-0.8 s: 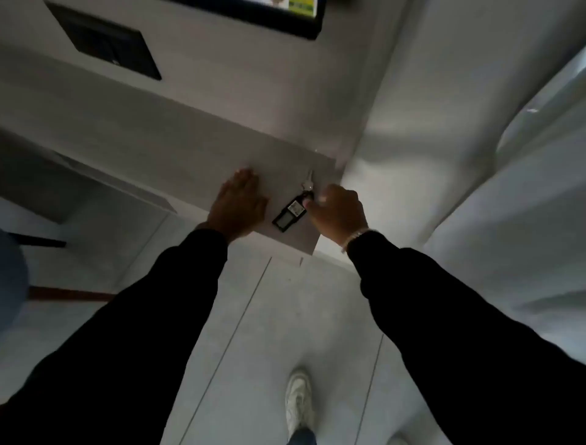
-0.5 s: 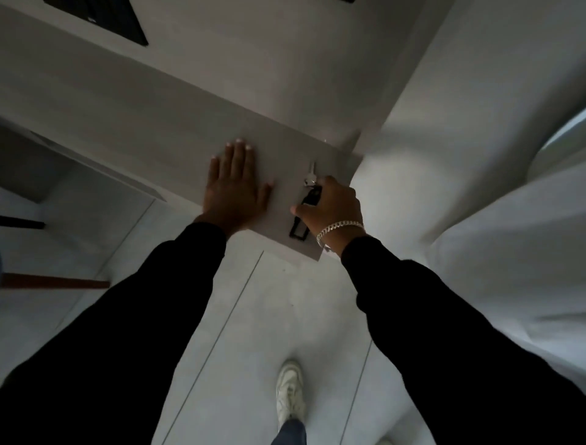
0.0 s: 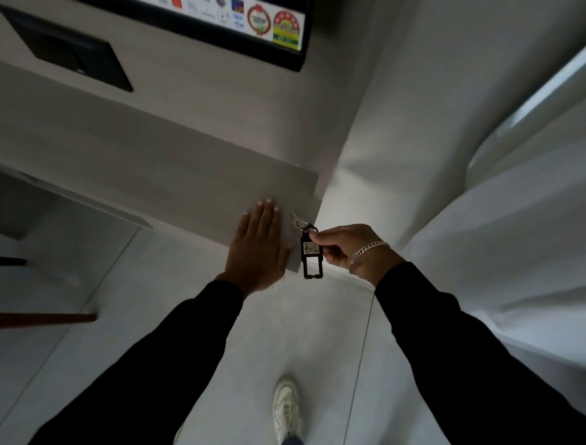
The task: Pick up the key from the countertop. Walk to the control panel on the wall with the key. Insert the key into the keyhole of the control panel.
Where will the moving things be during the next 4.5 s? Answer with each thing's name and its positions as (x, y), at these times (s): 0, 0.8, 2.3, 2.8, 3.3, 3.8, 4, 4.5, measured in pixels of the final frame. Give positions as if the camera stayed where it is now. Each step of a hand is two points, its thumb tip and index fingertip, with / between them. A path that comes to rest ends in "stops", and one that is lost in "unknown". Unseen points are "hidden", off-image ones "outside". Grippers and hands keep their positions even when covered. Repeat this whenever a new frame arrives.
key with black plastic key tag: (310, 248) outside hidden hidden hidden hidden hidden hidden
left hand: (287, 243)/(273, 209) outside unknown
right hand: (309, 238)/(316, 240) outside unknown

